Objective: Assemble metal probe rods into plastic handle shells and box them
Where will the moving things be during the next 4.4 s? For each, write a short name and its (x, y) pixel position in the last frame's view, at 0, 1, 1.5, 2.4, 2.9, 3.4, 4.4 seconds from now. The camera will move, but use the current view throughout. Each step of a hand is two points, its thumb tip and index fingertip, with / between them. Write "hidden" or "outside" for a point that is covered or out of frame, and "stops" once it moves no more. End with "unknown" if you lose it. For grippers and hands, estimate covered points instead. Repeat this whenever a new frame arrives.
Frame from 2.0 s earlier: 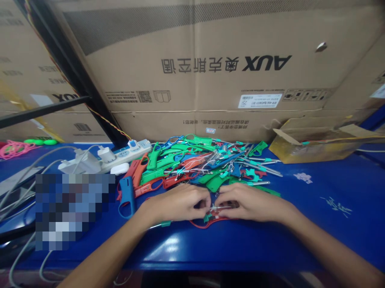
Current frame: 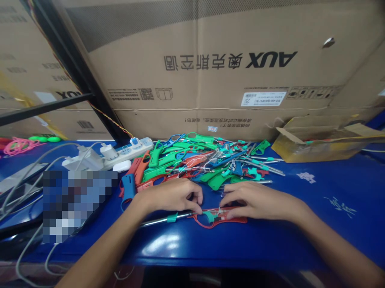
red handle shell half with teal trigger: (221, 215) (220, 213) (216, 211) (216, 212) (216, 212) (216, 211) (227, 207)
metal probe rod with teal collar: (169, 218) (160, 229) (166, 219) (166, 219) (165, 219) (165, 218) (177, 211)
left hand: (203, 214)/(200, 207) (202, 219)/(208, 204) (209, 211)/(209, 207) (209, 211)/(210, 208) (209, 211)/(209, 208) (207, 209)/(207, 207) (202, 202)/(202, 205)
right hand: (227, 218)/(221, 212) (225, 212)/(221, 209) (224, 210)/(216, 209) (224, 210)/(218, 209) (222, 211)/(217, 209) (219, 210)/(216, 209) (230, 204)/(230, 204)

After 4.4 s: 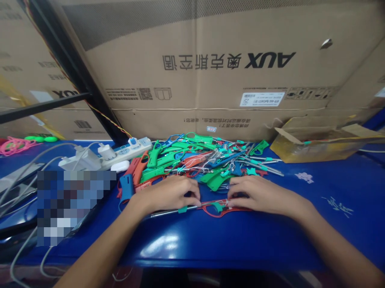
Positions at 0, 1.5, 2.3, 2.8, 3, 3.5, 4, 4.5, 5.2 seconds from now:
left hand: (200, 202)/(200, 205) (204, 213)/(199, 211) (202, 211)/(212, 210) (202, 210)/(211, 211) (202, 211)/(211, 211) (203, 212)/(212, 211) (203, 212)/(210, 213) (203, 211)/(210, 213) (204, 203)/(206, 206)
right hand: (228, 204)/(229, 204) (228, 206)/(228, 207) (226, 208)/(217, 210) (225, 208)/(215, 208) (225, 209)/(215, 209) (226, 208)/(218, 210) (226, 207)/(216, 208) (226, 206)/(218, 210) (226, 200)/(222, 203)

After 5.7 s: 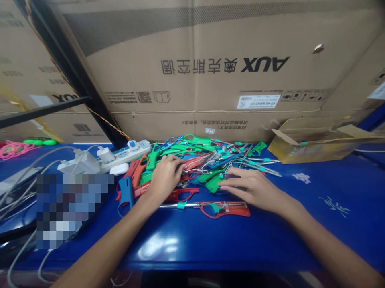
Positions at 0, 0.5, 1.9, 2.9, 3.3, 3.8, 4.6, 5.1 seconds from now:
metal probe rod with teal collar: (178, 206) (178, 206) hidden (192, 205) hidden hidden hidden hidden
orange-red handle shell half: (192, 163) (183, 154) (197, 194) (233, 191) (232, 193) (230, 194) (225, 200) (224, 208)
left hand: (184, 164)/(184, 164) (168, 146)/(166, 146) unknown
right hand: (225, 189)/(218, 188) (225, 189)/(218, 188) (213, 203)/(210, 184) (247, 201)/(239, 198) (244, 201)/(235, 195) (244, 203)/(231, 195) (241, 208)/(240, 209) (241, 213)/(241, 213)

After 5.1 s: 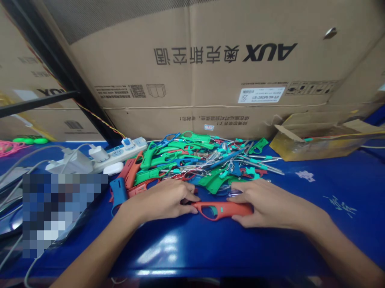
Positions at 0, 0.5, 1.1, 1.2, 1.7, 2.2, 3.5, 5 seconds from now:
red handle shell half with teal trigger: (223, 214) (223, 212) (223, 211) (222, 211) (224, 212) (225, 216) (224, 181) (225, 185)
metal probe rod with teal collar: hidden hidden hidden hidden hidden hidden (188, 175) (198, 176)
orange-red handle shell half: (224, 210) (224, 208) (223, 207) (223, 207) (225, 209) (226, 212) (224, 178) (226, 181)
left hand: (199, 210)/(198, 212) (200, 211)/(196, 207) (201, 209)/(199, 209) (201, 209)/(200, 209) (202, 210)/(200, 214) (202, 212)/(203, 211) (199, 188)/(200, 167) (204, 182)/(203, 173)
right hand: (241, 215)/(242, 215) (239, 216)/(231, 209) (236, 214)/(227, 203) (235, 213)/(226, 203) (232, 214)/(227, 207) (234, 220)/(232, 208) (227, 188)/(236, 188) (224, 190)/(237, 194)

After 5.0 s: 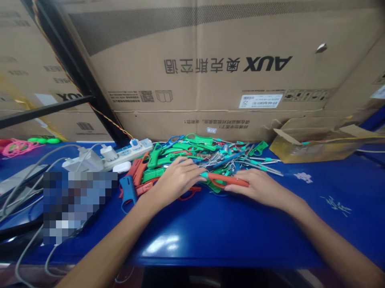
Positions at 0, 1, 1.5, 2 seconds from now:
red handle shell half with teal trigger: (227, 182) (233, 166) (249, 155) (253, 160)
metal probe rod with teal collar: (202, 174) (198, 140) (237, 122) (232, 140)
orange-red handle shell half: (228, 180) (234, 164) (250, 153) (255, 159)
left hand: (207, 180)/(207, 172) (209, 180)/(212, 164) (215, 193)/(229, 190) unknown
right hand: (226, 188)/(239, 192) (228, 170)/(237, 181) (244, 153)/(241, 164) (249, 160)/(245, 166)

